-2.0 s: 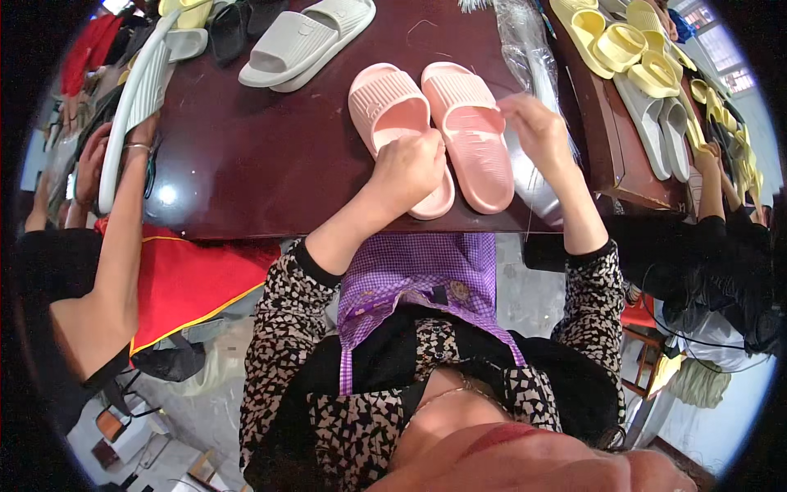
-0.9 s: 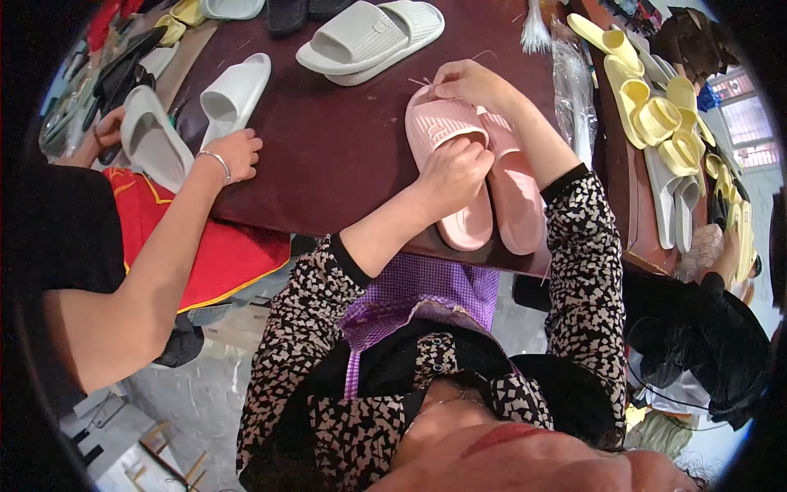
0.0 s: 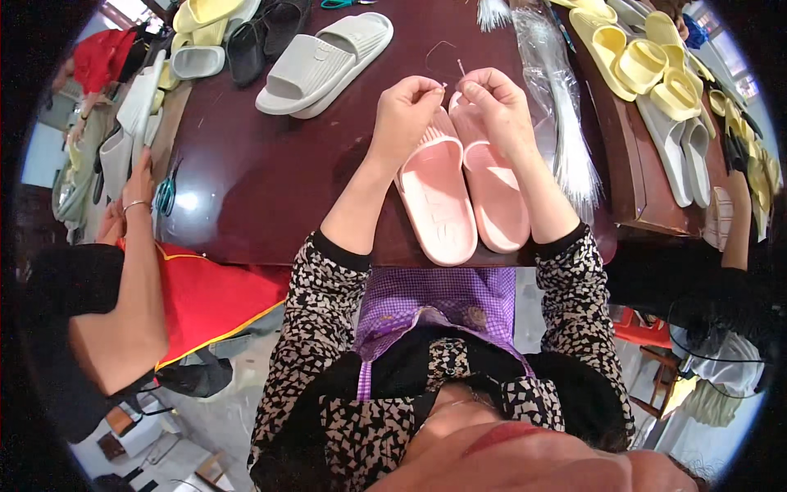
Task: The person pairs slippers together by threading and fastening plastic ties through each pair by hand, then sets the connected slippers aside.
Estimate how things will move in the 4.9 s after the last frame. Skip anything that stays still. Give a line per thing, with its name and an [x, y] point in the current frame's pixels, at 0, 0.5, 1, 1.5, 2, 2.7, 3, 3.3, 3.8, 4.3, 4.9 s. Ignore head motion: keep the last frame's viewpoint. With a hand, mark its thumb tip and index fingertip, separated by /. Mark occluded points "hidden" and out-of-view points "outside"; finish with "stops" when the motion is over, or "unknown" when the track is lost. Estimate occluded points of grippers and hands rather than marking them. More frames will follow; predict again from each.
pink slipper: [435, 187] [435, 187] [435, 187] [435, 187] [435, 187] [541, 121] [623, 71] [626, 59] stops
pink slipper: [494, 184] [494, 184] [494, 184] [494, 184] [494, 184] [593, 105] [677, 94] [659, 69] stops
light gray slipper: [128, 133] [128, 133] [128, 133] [128, 133] [128, 133] [383, 86] [380, 80] [394, 74] [441, 92] [419, 135] [412, 162]
light gray slipper: [148, 89] [148, 89] [148, 89] [148, 89] [148, 89] [414, 64] [410, 59] [441, 43] [515, 82] [566, 126] [493, 171]
thin clear plastic tie: [459, 71] [443, 92] [446, 92] [448, 101] hidden hidden hidden hidden hidden hidden hidden
left hand: [442, 98]/[442, 96] [432, 87]/[434, 86] [438, 94]/[440, 93] [440, 102]/[442, 100] [372, 75]/[363, 69] [360, 97]/[357, 97] [359, 95]/[359, 90] [361, 97]/[365, 87] [388, 98]/[396, 85] [346, 83]/[353, 78] [373, 90]/[372, 86]
right hand: [467, 85]/[462, 84] [455, 99]/[453, 102] [457, 100]/[453, 100] [455, 103]/[452, 103] [496, 146]/[492, 137] [575, 94]/[577, 89] [640, 55]/[639, 48] [553, 70]/[552, 60] [570, 69]/[561, 66] [639, 67]/[630, 59] [534, 91]/[530, 86]

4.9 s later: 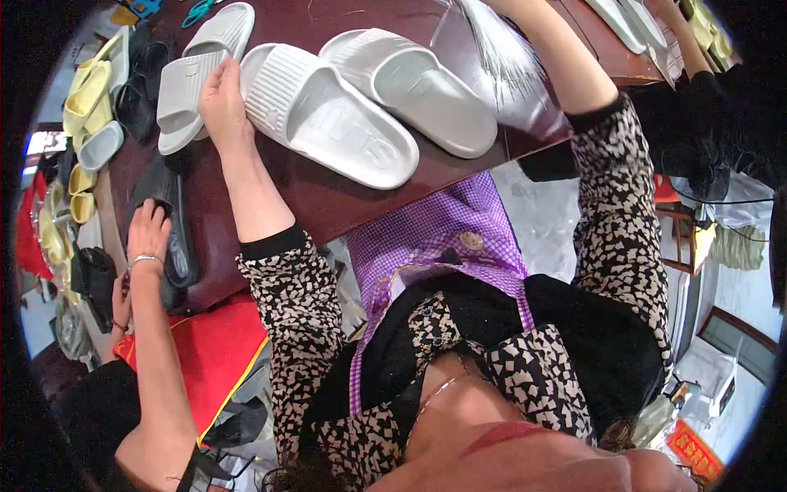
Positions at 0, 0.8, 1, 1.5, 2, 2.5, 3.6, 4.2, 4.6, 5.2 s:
thin clear plastic tie: hidden [492, 136] [525, 123] [573, 131] [433, 160] [364, 76] [231, 69] outside outside outside
left hand: [233, 62]/[233, 58] [242, 44]/[235, 38] [364, 45]/[366, 24] [487, 133]/[486, 118] [390, 180]/[385, 174] [336, 110]/[331, 111] [360, 104]/[354, 99] [358, 72]/[351, 49] outside [275, 1]/outside
right hand: outside [514, 138]/[510, 131] [560, 148]/[560, 144] [711, 149]/[698, 154] [442, 65]/[429, 57] [394, 39]/[386, 34] [239, 54]/[236, 55] outside outside outside

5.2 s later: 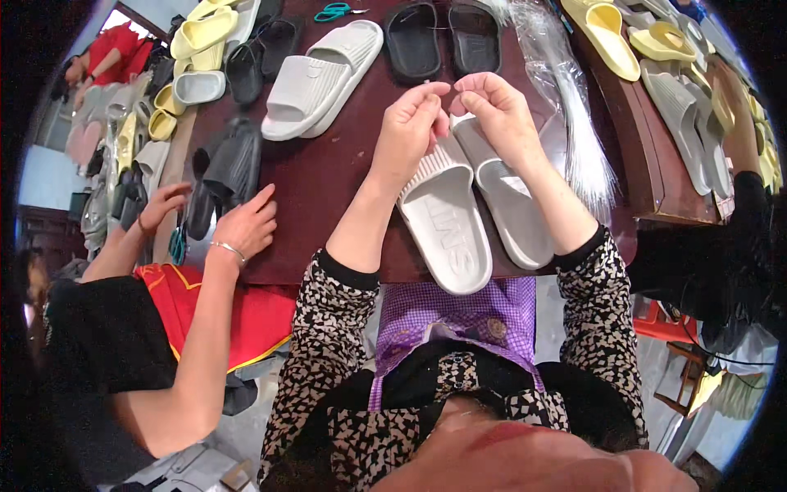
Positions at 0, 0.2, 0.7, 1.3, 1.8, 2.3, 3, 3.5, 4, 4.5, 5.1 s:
light gray slipper: [443, 209] [443, 209] [443, 209] [443, 209] [443, 209] [443, 209] [443, 209] [443, 209] [437, 196] [613, 57] [692, 92]
light gray slipper: [507, 194] [507, 194] [507, 194] [507, 194] [507, 194] [507, 194] [507, 194] [507, 194] [491, 161] [645, 67] [719, 97]
thin clear plastic tie: [450, 90] [445, 99] [449, 96] [451, 105] [453, 102] [449, 109] [451, 93] hidden hidden hidden hidden
left hand: [438, 98]/[452, 96] [430, 96]/[443, 92] [442, 106]/[455, 110] [445, 110]/[453, 114] [449, 111]/[457, 118] [441, 117]/[445, 132] [433, 104]/[446, 106] [370, 90]/[370, 84] [365, 98]/[363, 89] [362, 106]/[360, 98] [359, 116]/[355, 106]
right hand: [463, 93]/[457, 89] [463, 98]/[457, 95] [464, 102]/[460, 97] [464, 112]/[462, 106] [466, 107]/[461, 99] [462, 111]/[460, 93] [464, 103]/[462, 89] [472, 179]/[455, 158] [456, 166]/[458, 144] [630, 41]/[628, 22] [455, 36]/[458, 19]

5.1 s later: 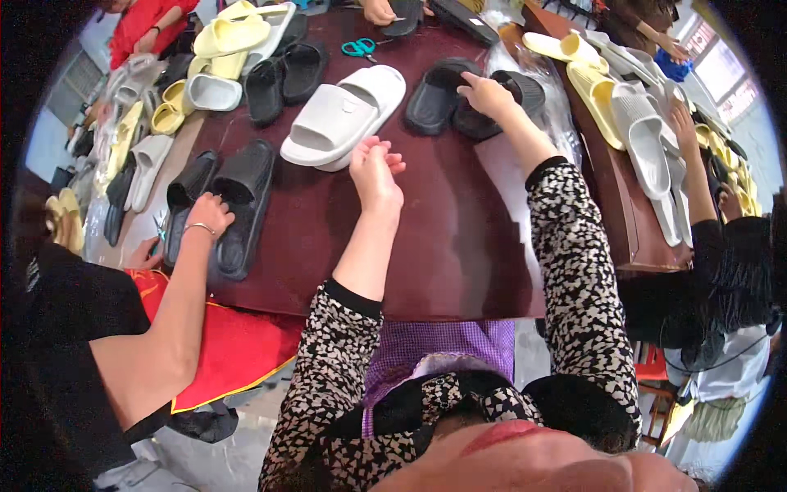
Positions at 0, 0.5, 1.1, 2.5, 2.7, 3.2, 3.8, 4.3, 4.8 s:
black slipper: [437, 96] [439, 100] [470, 104] [579, 106] stops
black slipper: [504, 103] [511, 110] [519, 120] [597, 132] stops
left hand: [380, 147]/[376, 138] [384, 160]/[381, 151] [396, 168]/[393, 159] [363, 153]/[365, 147] [408, 134]/[416, 125] [538, 108]/[560, 50] [605, 111]/[630, 71] [644, 125]/[659, 104] [451, 62]/[465, 42]
right hand: [457, 91]/[460, 76] [459, 91]/[468, 80] [490, 99]/[498, 100] [712, 309]/[676, 293] [692, 354]/[661, 345] [690, 368]/[665, 363] [704, 378]/[684, 376] unknown

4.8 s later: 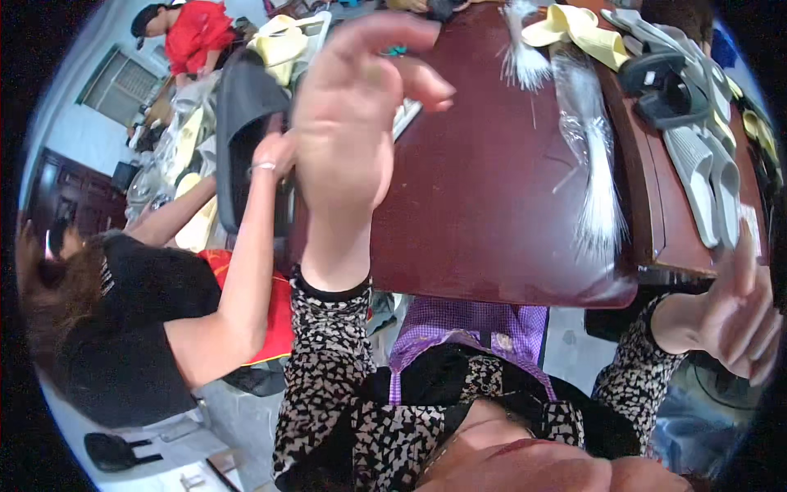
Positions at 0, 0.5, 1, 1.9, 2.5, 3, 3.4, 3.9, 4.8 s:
light gray slipper: [367, 138] [367, 138] [345, 128] [461, 145] [436, 163] [462, 185] stops
light gray slipper: [406, 95] [406, 95] [394, 93] [552, 128] [637, 179] [523, 193] stops
left hand: [370, 67]/[409, 21] [347, 153]/[354, 155] [313, 145]/[325, 155] [404, 169]/[415, 163] [339, 133]/[350, 128] [430, 100]/[425, 94] [501, 177]/[508, 158] [527, 223]/[525, 207] [580, 224]/[590, 214]

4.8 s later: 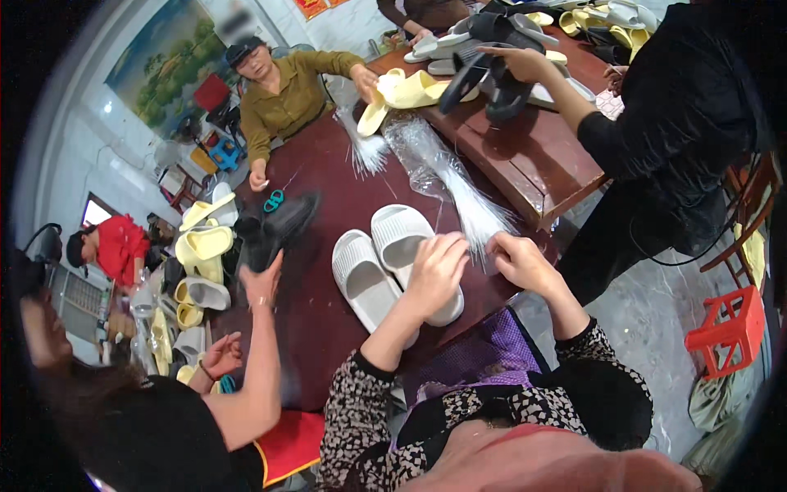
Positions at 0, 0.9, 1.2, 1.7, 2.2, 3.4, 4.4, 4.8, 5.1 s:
thin clear plastic tie: [477, 248] [436, 216] [443, 227] [394, 295] [310, 347] [439, 254] [456, 321] [424, 266] [417, 199]
left hand: [465, 258]/[467, 246] [437, 228]/[440, 226] [432, 240]/[437, 239] [365, 293]/[367, 289] [277, 338]/[278, 334] [407, 304]/[409, 300] [423, 342]/[422, 338] [416, 292]/[414, 291] [409, 274]/[407, 273]
right hand: [499, 258]/[495, 252] [460, 212]/[448, 186] [449, 209]/[438, 187] [449, 204]/[441, 184] [445, 205]/[439, 183] [448, 221]/[445, 231] [457, 285]/[465, 288] [434, 247]/[446, 254] [429, 197]/[441, 200]

